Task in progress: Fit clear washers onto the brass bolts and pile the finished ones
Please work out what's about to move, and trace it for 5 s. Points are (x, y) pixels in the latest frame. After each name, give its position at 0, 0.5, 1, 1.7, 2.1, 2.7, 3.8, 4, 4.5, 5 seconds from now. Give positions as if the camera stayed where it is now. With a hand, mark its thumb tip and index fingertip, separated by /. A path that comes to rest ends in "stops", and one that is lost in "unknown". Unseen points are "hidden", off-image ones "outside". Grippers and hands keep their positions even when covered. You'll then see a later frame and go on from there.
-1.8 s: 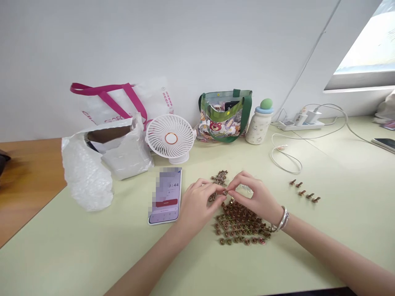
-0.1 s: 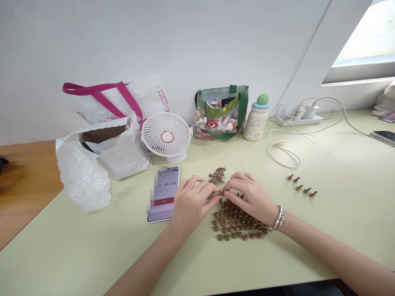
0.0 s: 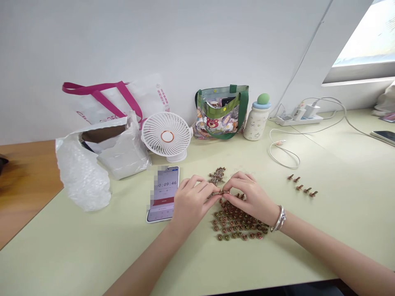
right hand: (225, 196)/(225, 196) (226, 196)/(225, 194) (226, 195)/(226, 194) (231, 189)/(228, 187) (228, 191)/(228, 192) (227, 193)/(228, 195) (234, 187)/(234, 188) (231, 191)/(232, 193) (227, 195)/(227, 194) (231, 194)/(229, 195)

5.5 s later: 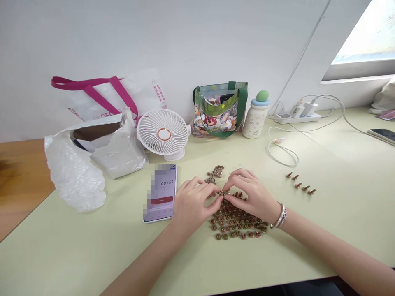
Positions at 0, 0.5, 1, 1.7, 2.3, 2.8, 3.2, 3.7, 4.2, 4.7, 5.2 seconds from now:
left hand: (218, 195)/(218, 195) (216, 194)/(216, 195) (217, 193)/(217, 192) (208, 185)/(209, 191) (208, 186)/(209, 191) (219, 192)/(220, 188) (215, 189)/(215, 188) (219, 192)/(214, 191) stops
right hand: (227, 195)/(227, 194) (241, 176)/(240, 175) (229, 190)/(228, 191) (219, 201)/(220, 204) (217, 186)/(217, 187) (228, 187)/(227, 188) (225, 190)/(224, 190) (225, 192)/(224, 190) (224, 193)/(223, 193) (230, 186)/(230, 184) (228, 190)/(225, 189)

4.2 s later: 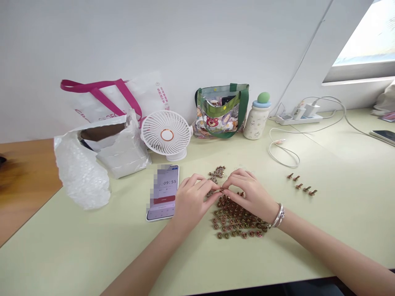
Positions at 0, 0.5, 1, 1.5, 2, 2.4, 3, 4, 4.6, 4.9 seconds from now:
brass bolt: hidden hidden hidden hidden hidden (222, 174) (223, 185) (223, 190) stops
right hand: (225, 192)/(224, 192) (231, 185)/(231, 184) (229, 190)/(227, 188) (231, 185)/(231, 187) (230, 190)/(228, 193) (227, 178)/(224, 178) (229, 183)/(228, 184) (229, 191)/(226, 191) (228, 192)/(226, 190) (239, 179)/(236, 176)

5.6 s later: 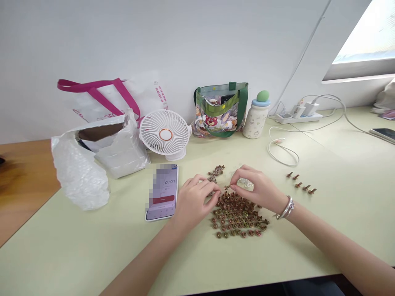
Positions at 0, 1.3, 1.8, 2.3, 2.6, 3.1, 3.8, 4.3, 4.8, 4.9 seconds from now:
brass bolt: hidden hidden hidden hidden (224, 182) (221, 189) (220, 187) (219, 192) stops
right hand: (234, 186)/(234, 188) (219, 172)/(218, 172) (226, 180)/(226, 179) (232, 178)/(231, 178) (225, 182)/(225, 182) (222, 192)/(221, 190) (221, 189)/(224, 188) (224, 191)/(225, 194) (230, 179)/(235, 179) (233, 175)/(237, 176)

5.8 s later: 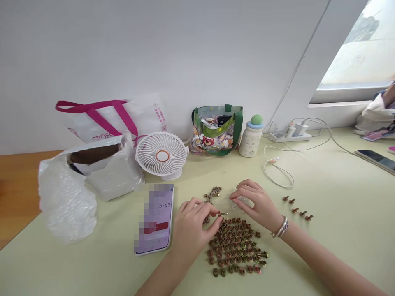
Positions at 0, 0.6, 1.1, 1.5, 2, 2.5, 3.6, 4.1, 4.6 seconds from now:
brass bolt: (223, 214) (228, 206) (249, 213) (252, 224) hidden hidden hidden hidden hidden
brass bolt: hidden hidden hidden hidden (219, 188) (219, 199) (220, 214) stops
clear washer: (231, 198) (229, 206) hidden hidden hidden hidden hidden hidden hidden
left hand: (217, 217)/(217, 217) (226, 209)/(224, 210) (216, 212)/(216, 214) (206, 205)/(208, 207) (209, 209)/(211, 211) (211, 209)/(214, 206) (220, 216)/(213, 216) (220, 217)/(218, 218) (219, 219)/(219, 220)
right hand: (235, 200)/(232, 200) (230, 206)/(231, 209) (252, 212)/(256, 214) (254, 222)/(256, 226) (224, 190)/(221, 189) (224, 201)/(220, 199) (222, 215)/(220, 213) (229, 216)/(224, 215) (228, 217)/(224, 215)

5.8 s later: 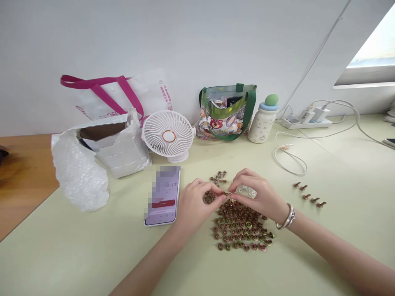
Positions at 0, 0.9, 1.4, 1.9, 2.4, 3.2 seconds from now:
brass bolt: hidden hidden (223, 175) (226, 179) (228, 194) (229, 196)
left hand: (225, 197)/(222, 196) (207, 184)/(210, 188) (208, 184)/(211, 189) (213, 187)/(215, 188) (226, 195)/(225, 194) (227, 199)/(223, 201)
right hand: (231, 196)/(230, 194) (218, 211)/(218, 216) (228, 178)/(227, 177) (229, 184)/(228, 181) (229, 195)/(233, 196) (232, 198)/(230, 202)

